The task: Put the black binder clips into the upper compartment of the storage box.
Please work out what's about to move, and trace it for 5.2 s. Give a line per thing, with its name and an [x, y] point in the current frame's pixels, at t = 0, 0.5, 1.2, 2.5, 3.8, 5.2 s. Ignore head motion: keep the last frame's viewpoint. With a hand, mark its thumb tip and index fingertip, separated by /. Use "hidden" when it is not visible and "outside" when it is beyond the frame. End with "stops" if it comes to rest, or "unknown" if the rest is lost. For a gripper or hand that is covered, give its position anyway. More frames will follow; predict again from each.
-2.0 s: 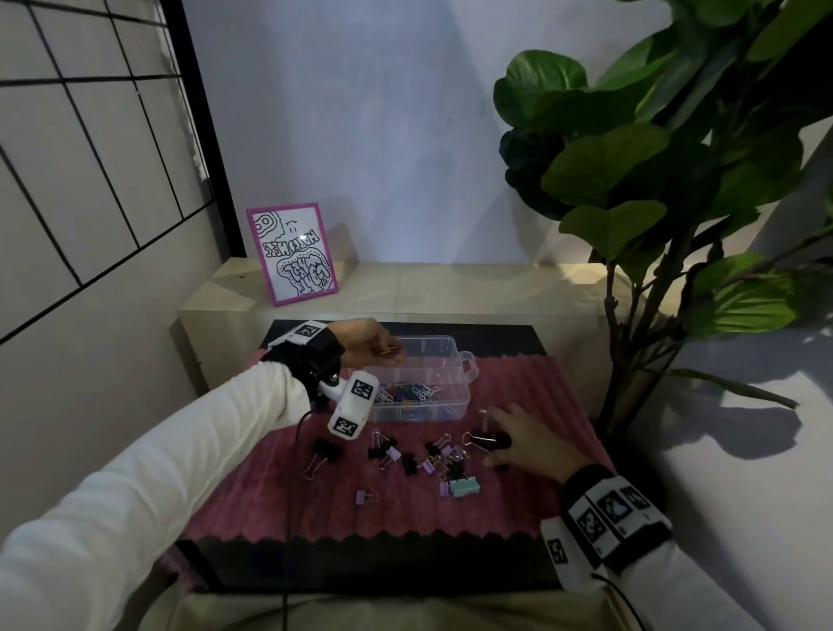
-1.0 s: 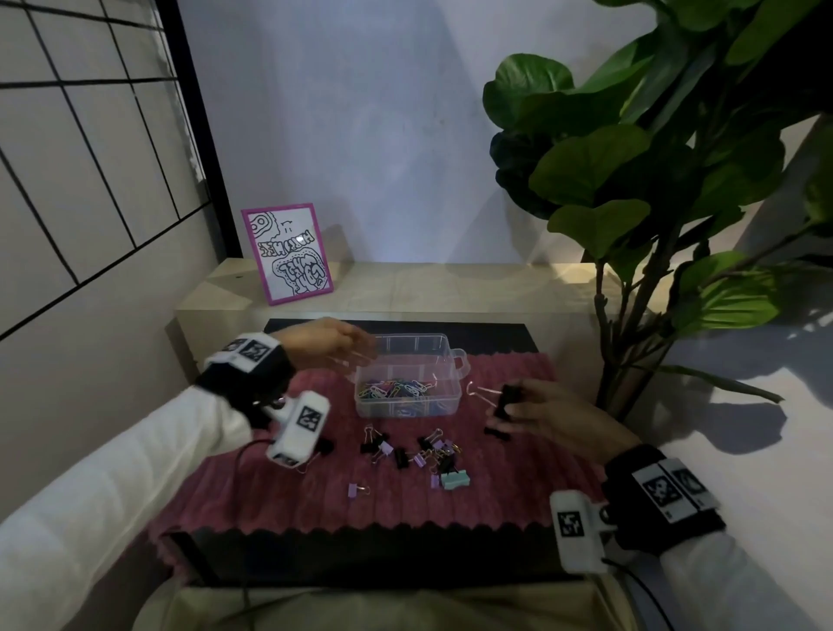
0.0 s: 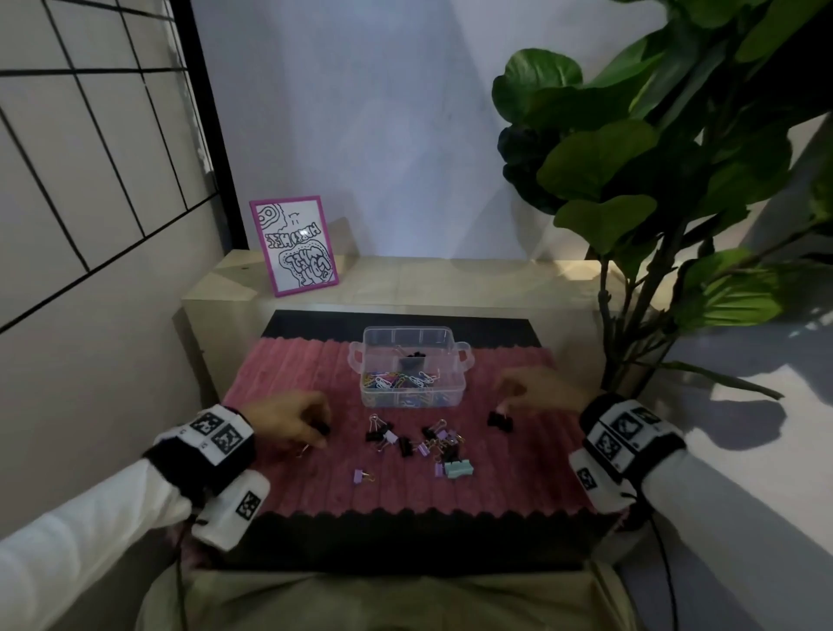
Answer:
large black binder clip: [319, 429] [357, 317] [392, 347] [392, 347] [392, 347] hidden
black binder clip: [500, 420] [513, 419] hidden [436, 347] stops
small black binder clip: [377, 432] [377, 432] [377, 432] [378, 430] [304, 392] [396, 327]
left hand: [325, 445]/[328, 425] [347, 321]/[364, 315] [371, 329]/[386, 312] [364, 429]/[395, 403] [313, 379]/[312, 402] [395, 332]/[401, 331]
right hand: [497, 408]/[498, 398] [493, 416]/[502, 407] [479, 365]/[472, 355] [451, 474]/[462, 446] [419, 335]/[417, 322] [475, 417]/[474, 413]

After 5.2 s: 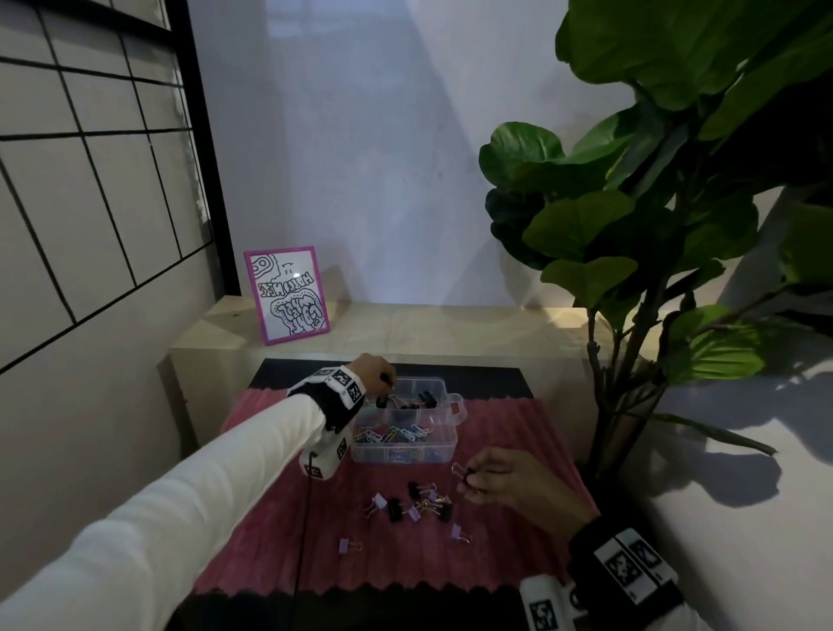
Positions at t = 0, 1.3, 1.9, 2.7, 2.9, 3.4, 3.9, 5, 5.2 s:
small black binder clip: [394, 510] [394, 510] [394, 510] [394, 510] [394, 510] [394, 510] [394, 510] [488, 453] [445, 399]
small purple binder clip: [379, 501] [374, 515] [368, 516] [358, 406] [374, 381] hidden hidden hidden hidden
left hand: [386, 385]/[391, 383] [358, 545]/[381, 505] [351, 536]/[377, 513] [345, 417]/[365, 403] [364, 384]/[382, 378] [376, 377]/[388, 382] [391, 467]/[402, 467] [411, 494]/[421, 466] [417, 485]/[421, 464]
right hand: [467, 479]/[466, 474] [447, 443]/[438, 444] [443, 539]/[444, 515] [437, 533]/[441, 516] [428, 536]/[430, 512] [434, 532]/[428, 510] [430, 540]/[431, 515] [482, 433]/[479, 441] [445, 386]/[439, 391]

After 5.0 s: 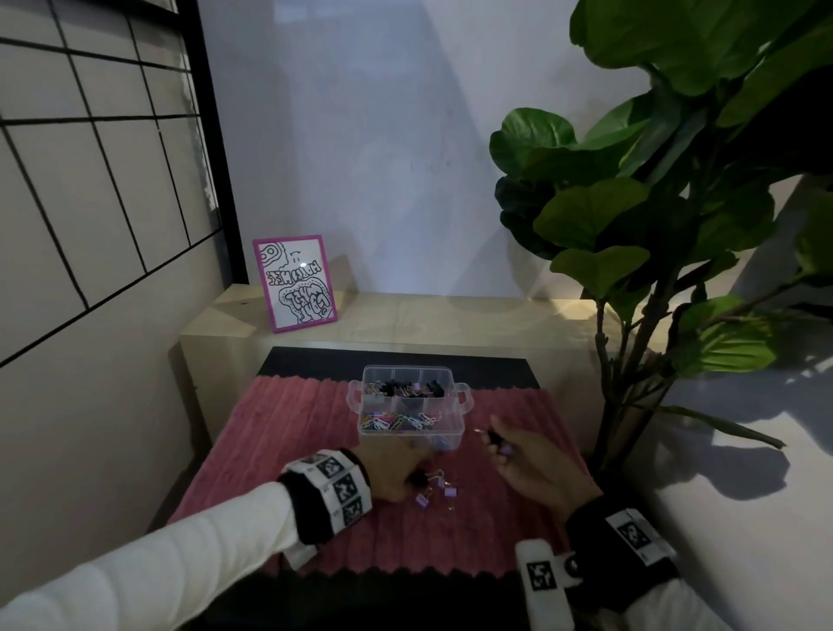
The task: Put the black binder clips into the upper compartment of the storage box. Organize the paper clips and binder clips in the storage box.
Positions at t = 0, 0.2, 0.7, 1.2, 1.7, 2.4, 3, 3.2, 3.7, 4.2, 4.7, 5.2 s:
clear plastic storage box: [410, 407] [410, 407] [410, 407] [410, 407] [410, 407] [410, 407] [410, 407] [410, 407] [410, 407] [408, 406] [403, 425] [407, 454]
small black binder clip: [496, 440] [453, 386] hidden hidden hidden hidden hidden hidden hidden hidden hidden hidden
small black binder clip: [419, 479] [423, 477] [414, 462] [404, 447] [371, 366] hidden hidden hidden hidden hidden hidden hidden
small purple binder clip: [422, 500] [422, 500] [422, 500] [422, 500] [422, 500] [422, 500] [422, 500] [424, 498] [418, 369] hidden hidden hidden
left hand: [419, 480]/[428, 453] [424, 470]/[428, 451] [428, 470]/[417, 457] [404, 462]/[403, 454] [371, 381]/[370, 372] [380, 374]/[367, 352] [375, 412]/[359, 411] [352, 407]/[338, 402] [373, 535]/[375, 519] [319, 368]/[328, 361] [356, 419]/[362, 414] [363, 442]/[377, 431]
right hand: [489, 421]/[486, 429] [453, 374]/[447, 379] [418, 376]/[405, 381] [459, 490]/[439, 464] [451, 510]/[446, 500] [478, 433]/[478, 432] [412, 460]/[404, 456] [424, 506]/[413, 499] [416, 378]/[411, 368] [456, 420]/[463, 437] [452, 436]/[456, 433] [477, 462]/[481, 470]

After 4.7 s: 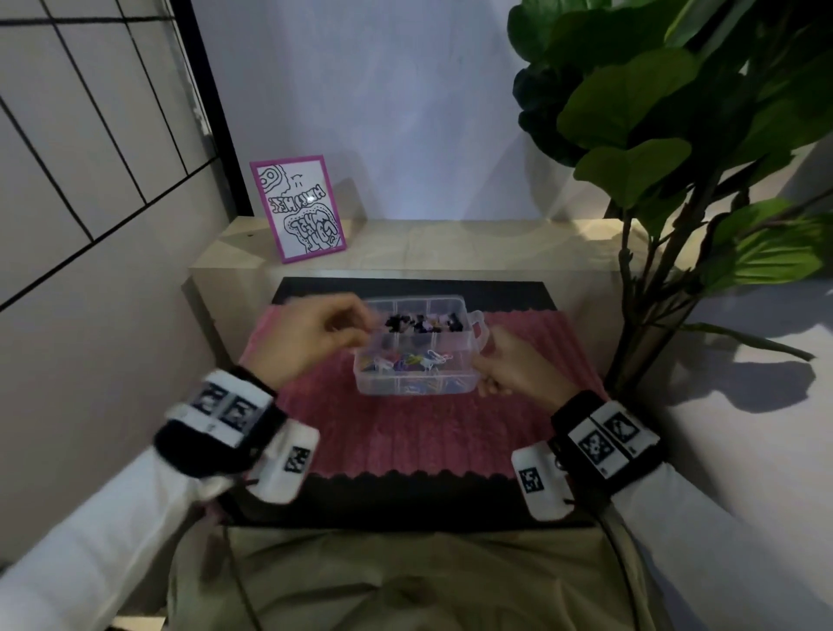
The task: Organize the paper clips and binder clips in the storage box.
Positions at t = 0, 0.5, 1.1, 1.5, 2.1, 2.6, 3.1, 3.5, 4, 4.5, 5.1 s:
clear plastic storage box: [416, 346] [422, 373] [421, 372] [421, 372] [421, 372] [421, 372] [421, 365] [420, 360] stops
bunch of colored paper clips: [407, 363] [407, 363] [407, 363] [407, 363] [407, 363] [407, 363] [407, 363] [407, 363] [407, 363] [387, 333] [419, 310]
left hand: [368, 337]/[373, 331] [376, 361]/[390, 350] [371, 391]/[373, 392] [367, 394]/[370, 381] [337, 353]/[353, 341] [357, 346]/[370, 326] [351, 344]/[358, 356] [352, 347]/[360, 351] [346, 346]/[349, 341] [377, 366]/[379, 358] [377, 355]/[375, 368]
right hand: [466, 354]/[470, 351] [491, 379]/[496, 387] [494, 440]/[492, 410] [495, 436]/[490, 409] [407, 371]/[392, 368] [384, 366]/[378, 364] [382, 397]/[380, 383] [395, 388]/[393, 381] [426, 350]/[421, 344] [416, 396]/[394, 395] [392, 388]/[370, 399]

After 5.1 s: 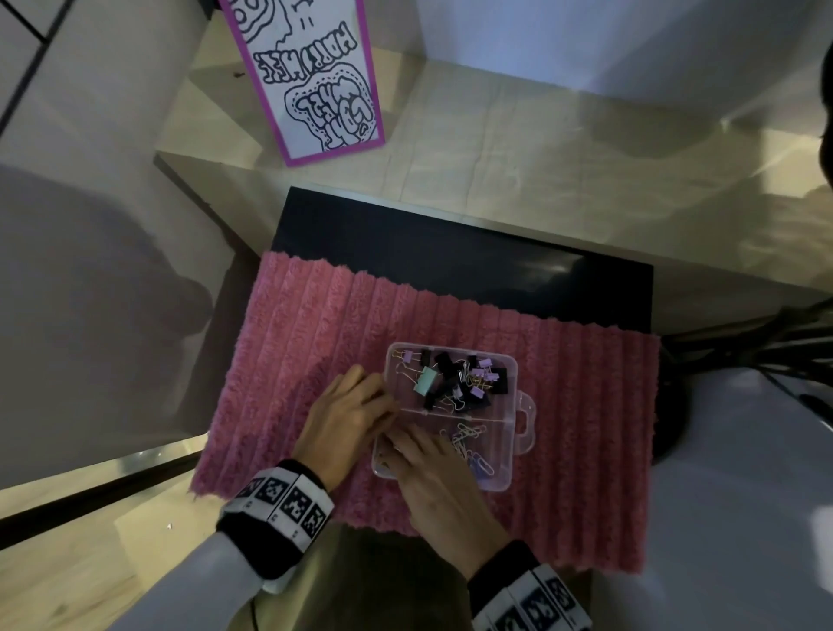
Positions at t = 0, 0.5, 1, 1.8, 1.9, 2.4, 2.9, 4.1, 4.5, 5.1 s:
bunch of colored paper clips: [458, 449] [423, 449] [425, 448] [425, 448] [425, 448] [419, 451] [441, 450] stops
left hand: [398, 409]/[394, 411] [396, 408]/[403, 403] [385, 386]/[397, 355] [383, 391]/[400, 364] [381, 396]/[400, 362] [383, 421]/[368, 371] [384, 422]/[380, 386] unknown
right hand: [406, 477]/[382, 452] [467, 518]/[457, 460] [498, 436]/[476, 378] [439, 445]/[430, 409] [465, 432]/[451, 398] [463, 515]/[440, 472] [535, 498]/[508, 465] unknown

